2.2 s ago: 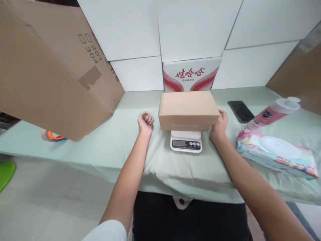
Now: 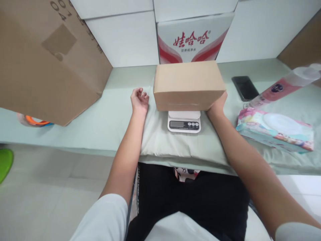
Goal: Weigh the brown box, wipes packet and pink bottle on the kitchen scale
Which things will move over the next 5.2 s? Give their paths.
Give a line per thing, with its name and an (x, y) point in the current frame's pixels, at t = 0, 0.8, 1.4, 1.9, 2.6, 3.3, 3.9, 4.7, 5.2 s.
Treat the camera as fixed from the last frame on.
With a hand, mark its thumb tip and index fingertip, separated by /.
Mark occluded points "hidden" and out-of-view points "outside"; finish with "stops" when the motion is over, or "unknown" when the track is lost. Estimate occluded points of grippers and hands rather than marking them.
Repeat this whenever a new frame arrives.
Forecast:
small brown cardboard box: (188, 86) (188, 86) (188, 85) (179, 64) (147, 75) stops
pink bottle with white cap: (281, 88) (281, 88) (281, 88) (281, 88) (281, 88) (279, 86) (193, 83) (191, 85) (191, 85)
right hand: (212, 86)/(211, 91) (211, 86)/(211, 90) (224, 85)/(213, 89) (208, 79)/(210, 61) (199, 73)/(205, 52) (258, 92)/(271, 89) (183, 87)/(192, 86) (182, 91)/(188, 82) (188, 88)/(194, 76)

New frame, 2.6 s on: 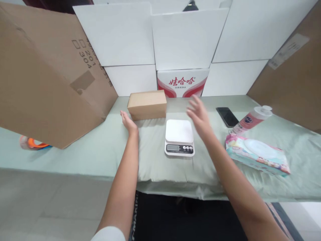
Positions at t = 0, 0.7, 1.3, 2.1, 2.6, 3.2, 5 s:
pink bottle with white cap: (250, 121) (248, 119) (185, 115) (183, 116) (183, 116) (217, 109) (238, 119)
colourful wet wipes packet: (257, 154) (257, 154) (257, 154) (257, 154) (257, 154) (257, 154) (246, 155)
left hand: (123, 111)/(121, 110) (153, 117)/(155, 116) (162, 123)/(159, 128) (161, 123)/(159, 128) (161, 123)/(159, 128) (162, 124)/(160, 128) (236, 168)/(232, 134)
right hand: (188, 110)/(192, 96) (236, 122)/(244, 120) (177, 117)/(184, 116) (177, 120)/(181, 113) (181, 119)/(185, 109) (202, 114)/(210, 110) (263, 158)/(261, 148)

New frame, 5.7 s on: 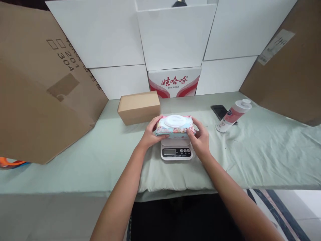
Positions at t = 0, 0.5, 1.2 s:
right hand: (187, 128)/(189, 118) (187, 128)/(192, 116) (181, 135)/(188, 114)

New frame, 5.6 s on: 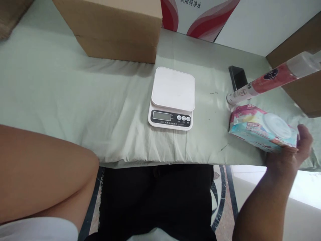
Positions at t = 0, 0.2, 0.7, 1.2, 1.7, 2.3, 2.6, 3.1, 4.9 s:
small brown cardboard box: (115, 28) (115, 28) (115, 28) (115, 28) (121, 23) (184, 63) (183, 63) (188, 64) (83, 2)
right hand: (281, 156)/(297, 127) (281, 156)/(298, 127) (261, 144)/(288, 125) (284, 129)/(315, 105) outside (207, 91)/(243, 57) (215, 89)/(236, 61) (239, 86)/(253, 57) (248, 74)/(260, 77)

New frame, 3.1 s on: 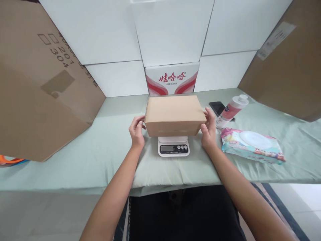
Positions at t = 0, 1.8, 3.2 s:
small brown cardboard box: (175, 116) (126, 108) (126, 108)
pink bottle with white cap: (231, 111) (227, 110) (174, 113)
left hand: (141, 121)/(145, 117) (148, 120)/(151, 120) (153, 124)/(153, 129)
right hand: (201, 124)/(204, 108) (214, 111)/(223, 110) (173, 121)/(176, 110)

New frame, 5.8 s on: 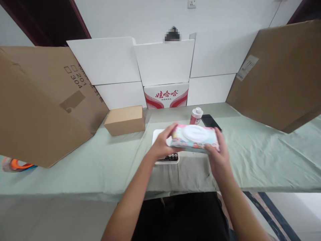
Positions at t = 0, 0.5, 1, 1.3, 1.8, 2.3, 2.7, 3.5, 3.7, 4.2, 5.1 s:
colourful wet wipes packet: (195, 137) (163, 133) (164, 133) (164, 133) (164, 133) (163, 133) (163, 134) (186, 138) (222, 145) (220, 146) (216, 146)
left hand: (185, 151)/(177, 122) (157, 144)/(152, 124) (151, 145)/(148, 125) (150, 146)/(148, 126) (150, 144)/(149, 127) (152, 144)/(148, 125) (154, 145)/(150, 125) (179, 151)/(168, 124) (217, 158)/(203, 129) (198, 156)/(195, 138) (147, 135)/(149, 135)
right hand: (203, 141)/(212, 127) (169, 137)/(179, 123) (176, 136)/(179, 125) (182, 136)/(183, 125) (183, 134)/(183, 126) (179, 134)/(181, 124) (176, 135)/(180, 125) (200, 142)/(203, 128) (235, 144)/(233, 134) (235, 146)/(234, 139) (183, 126)/(181, 126)

